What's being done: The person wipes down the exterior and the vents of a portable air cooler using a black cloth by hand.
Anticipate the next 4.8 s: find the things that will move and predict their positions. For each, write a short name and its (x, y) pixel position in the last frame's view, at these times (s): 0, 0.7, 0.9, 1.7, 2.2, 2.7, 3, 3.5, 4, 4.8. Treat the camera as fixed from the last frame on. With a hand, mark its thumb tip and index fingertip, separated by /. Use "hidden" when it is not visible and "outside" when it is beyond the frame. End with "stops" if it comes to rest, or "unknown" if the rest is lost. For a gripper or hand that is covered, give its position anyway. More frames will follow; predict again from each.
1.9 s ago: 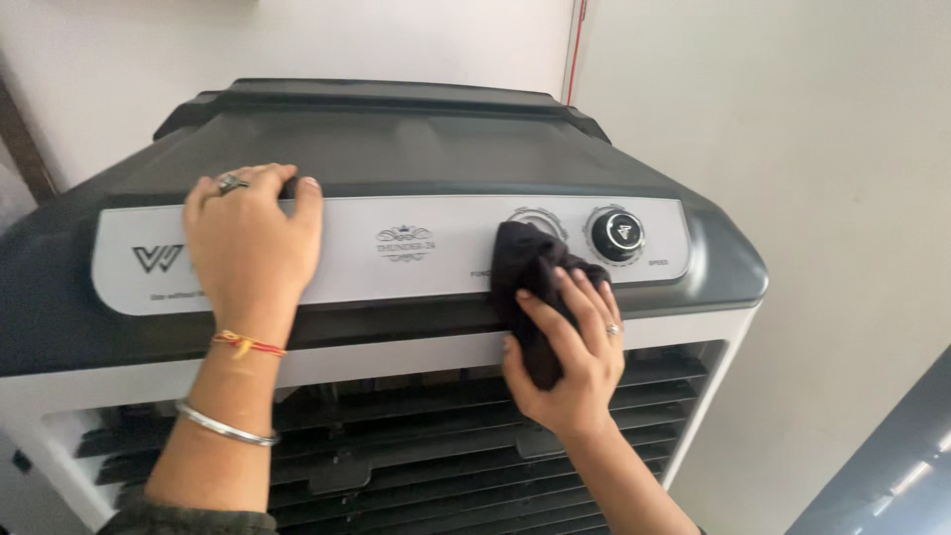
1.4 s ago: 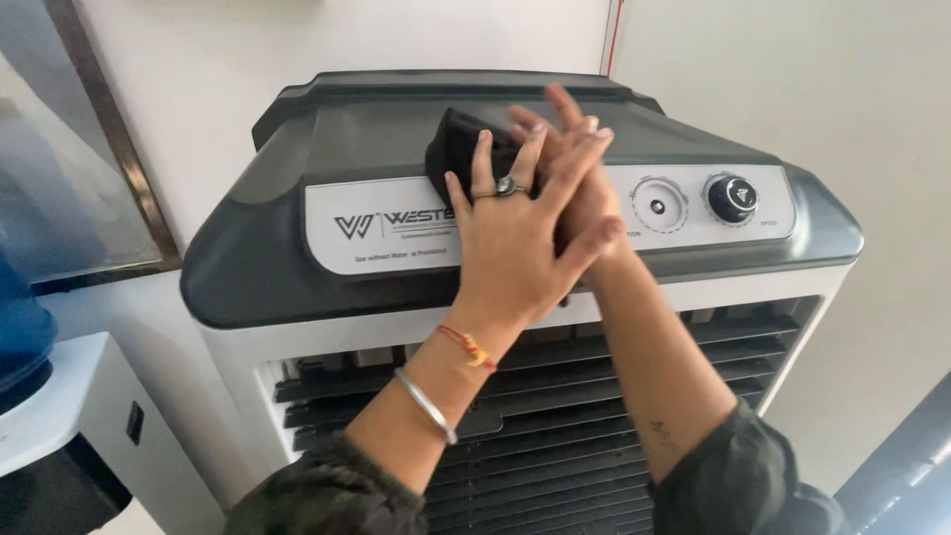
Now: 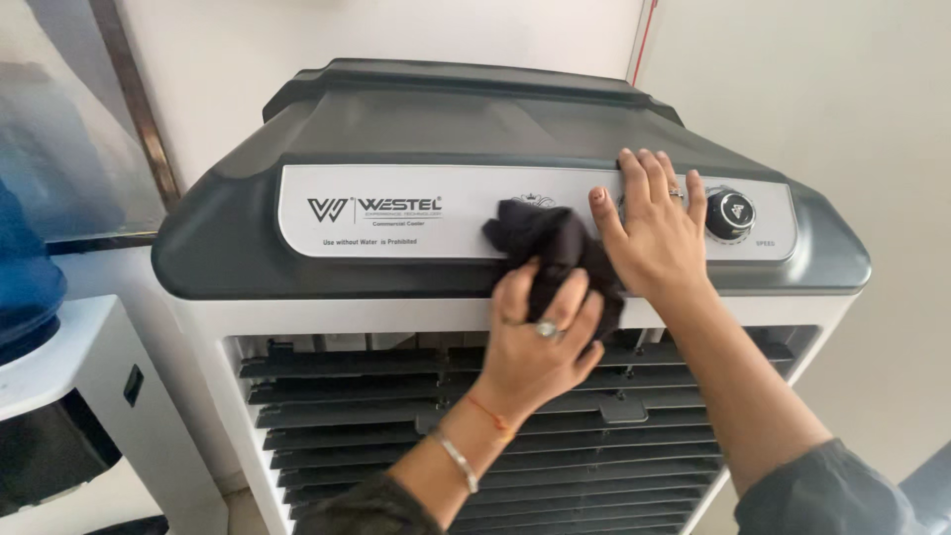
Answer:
black cloth: (553, 256) (425, 230) (213, 224) (285, 449) (271, 350) (195, 245) (316, 135) (540, 203) (425, 162) (396, 177)
left hand: (594, 336)/(592, 297) (464, 300)/(445, 282) (285, 281)/(250, 272) (334, 485)/(303, 465) (331, 397)/(306, 388) (248, 275)/(224, 269) (409, 199)/(384, 178) (502, 175)/(504, 159) (390, 142)/(369, 139) (361, 138)/(361, 165)
right hand: (598, 191)/(628, 152) (611, 201)/(634, 154) (625, 187)/(657, 155) (452, 192)/(506, 154) (452, 190)/(506, 152) (449, 190)/(504, 152) (523, 164)/(520, 136) (484, 234)/(568, 197) (417, 220)/(421, 141) (381, 234)/(395, 186)

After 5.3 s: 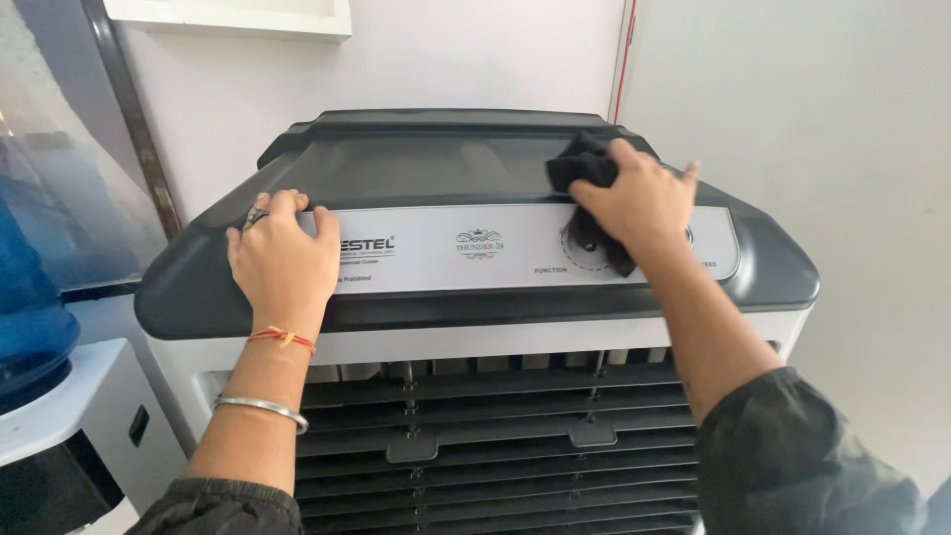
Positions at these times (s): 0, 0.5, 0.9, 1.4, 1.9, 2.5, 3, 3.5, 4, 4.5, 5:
black cloth: (591, 190) (420, 201) (515, 193) (503, 168) (522, 174) (752, 286) (566, 406) (465, 413) (455, 394) (727, 382) (730, 384)
left hand: (319, 206)/(303, 201) (393, 199)/(380, 187) (406, 191)/(398, 189) (399, 158)/(388, 151) (381, 158)/(358, 137) (402, 174)/(391, 187) (390, 402)/(395, 378) (387, 394)/(378, 368) (385, 395)/(371, 372) (465, 410)/(468, 382) (518, 385)/(505, 356)
right hand: (576, 188)/(610, 165) (412, 206)/(444, 186) (508, 189)/(524, 159) (481, 155)/(518, 146) (512, 166)/(539, 138) (712, 326)/(757, 310) (571, 432)/(592, 365) (493, 435)/(472, 373) (477, 434)/(466, 369) (726, 413)/(735, 348) (754, 419)/(737, 353)

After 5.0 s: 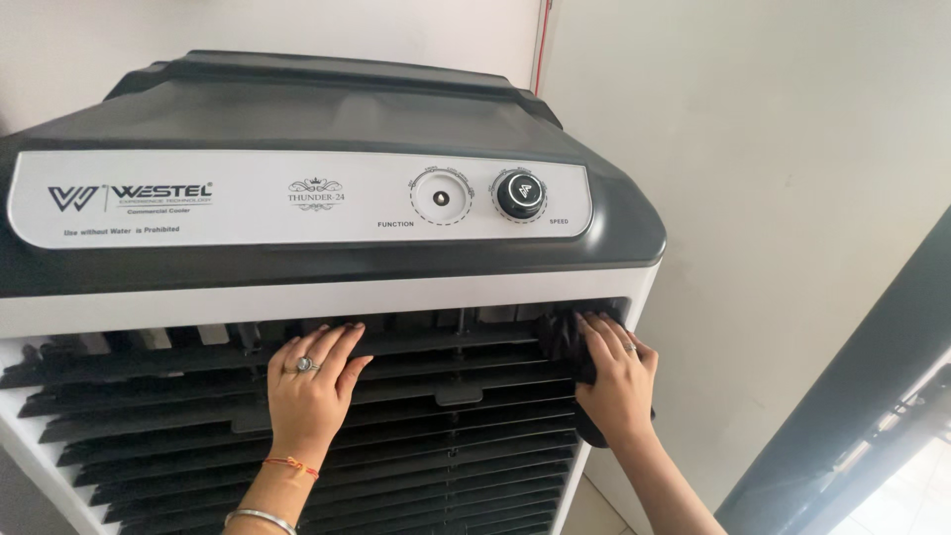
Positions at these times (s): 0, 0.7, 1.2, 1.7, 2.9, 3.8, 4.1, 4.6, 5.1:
black cloth: (576, 349) (544, 388) (502, 395) (471, 417) (470, 440) (577, 424) (483, 460) (502, 447) (525, 447)
left hand: (371, 355)/(358, 327) (360, 397)/(366, 369) (378, 387)/(370, 361) (381, 385)/(372, 362) (398, 407)/(392, 386) (406, 446)/(413, 421) (409, 454)/(407, 427) (412, 448)/(404, 432) (413, 448)/(404, 431)
right hand: (595, 380)/(583, 321) (554, 408)/(550, 350) (520, 425)/(514, 357) (484, 463)/(484, 400) (482, 471)/(473, 413) (582, 448)/(575, 396) (489, 495)/(485, 436) (492, 486)/(489, 428) (507, 482)/(504, 420)

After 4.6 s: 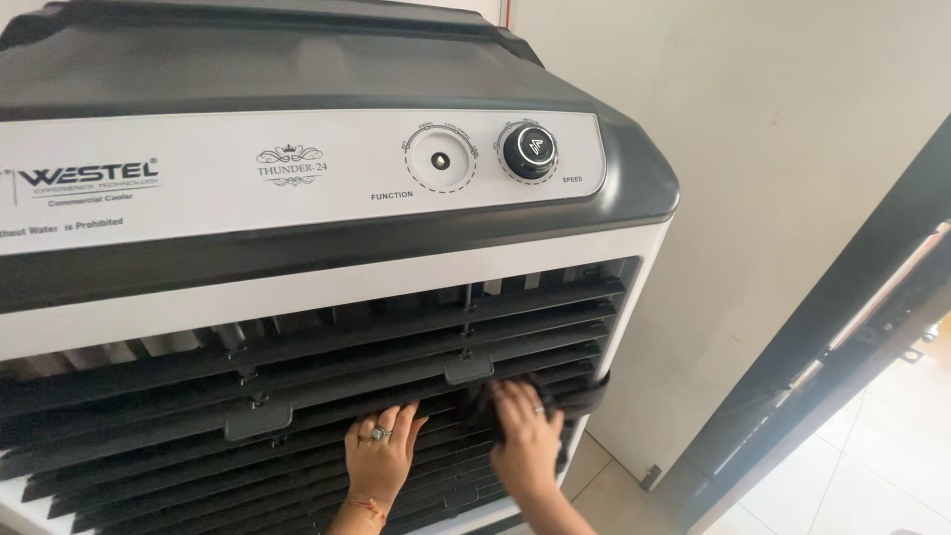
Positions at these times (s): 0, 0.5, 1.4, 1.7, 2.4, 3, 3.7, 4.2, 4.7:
black cloth: (513, 404) (537, 401) (564, 425) (508, 430) (469, 462) (515, 449) (569, 429) (547, 449) (535, 466)
left hand: (423, 419)/(413, 404) (425, 419)/(413, 404) (425, 418)/(411, 404) (426, 418)/(411, 403) (409, 468)/(409, 439) (407, 465)/(403, 444) (409, 482)/(413, 450) (405, 481)/(401, 461) (402, 480)/(397, 465)
right hand: (507, 442)/(498, 388) (522, 437)/(513, 379) (549, 438)/(543, 397) (511, 452)/(498, 402) (485, 484)/(467, 437) (529, 467)/(517, 420) (572, 449)/(576, 413) (555, 461)/(550, 418) (553, 461)/(548, 417)

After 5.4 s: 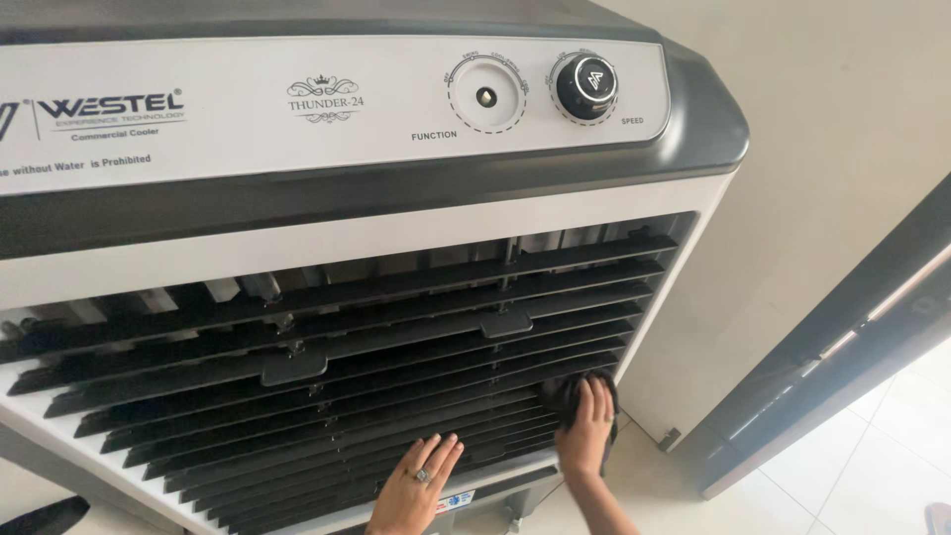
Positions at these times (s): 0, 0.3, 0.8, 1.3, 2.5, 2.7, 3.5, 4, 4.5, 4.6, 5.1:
black cloth: (572, 401) (504, 442) (492, 449) (554, 447) (351, 426) (269, 436) (330, 439) (294, 446) (495, 418) (478, 437) (368, 439)
left hand: (438, 474)/(454, 440) (416, 457)/(418, 433) (403, 456)/(414, 438) (379, 485)/(389, 464) (210, 307)/(176, 282) (210, 306)/(174, 283) (225, 312)/(180, 291) (213, 312)/(173, 289) (215, 319)/(179, 291) (212, 323)/(176, 292) (235, 349)/(206, 327)
right hand: (569, 428)/(584, 381) (521, 458)/(510, 429) (502, 473)/(495, 428) (580, 411)/(583, 400) (383, 291)/(378, 260) (309, 281)/(289, 279) (360, 292)/(335, 300) (315, 309)/(306, 305) (545, 302)/(522, 288) (521, 324)/(519, 309) (407, 312)/(395, 306)

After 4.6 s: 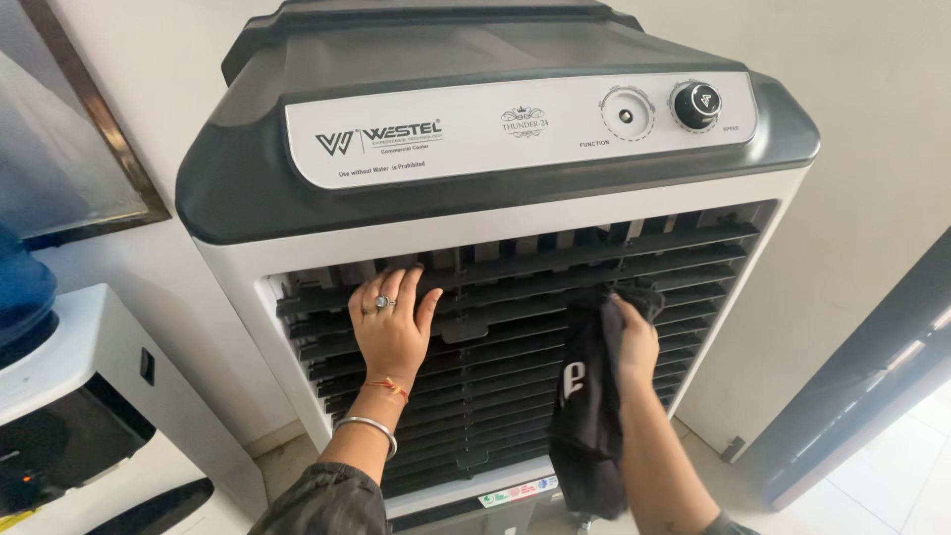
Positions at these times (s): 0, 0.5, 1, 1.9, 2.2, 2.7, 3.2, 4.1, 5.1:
black cloth: (591, 394) (534, 375) (471, 392) (504, 383) (475, 413) (474, 400) (606, 395) (563, 376) (590, 406)
left hand: (439, 292)/(417, 272) (443, 313)/(424, 299) (438, 316)/(421, 301) (451, 346)/(443, 316) (449, 337)/(438, 322) (438, 338)/(437, 320) (446, 343)/(439, 322) (442, 356)/(433, 339) (442, 351)/(434, 337)
right hand: (622, 305)/(617, 296) (557, 287)/(545, 285) (496, 307)/(490, 300) (515, 338)/(528, 331) (505, 332)/(492, 331) (491, 324)/(479, 323) (638, 349)/(620, 343) (575, 330)/(561, 325) (613, 346)/(595, 344)

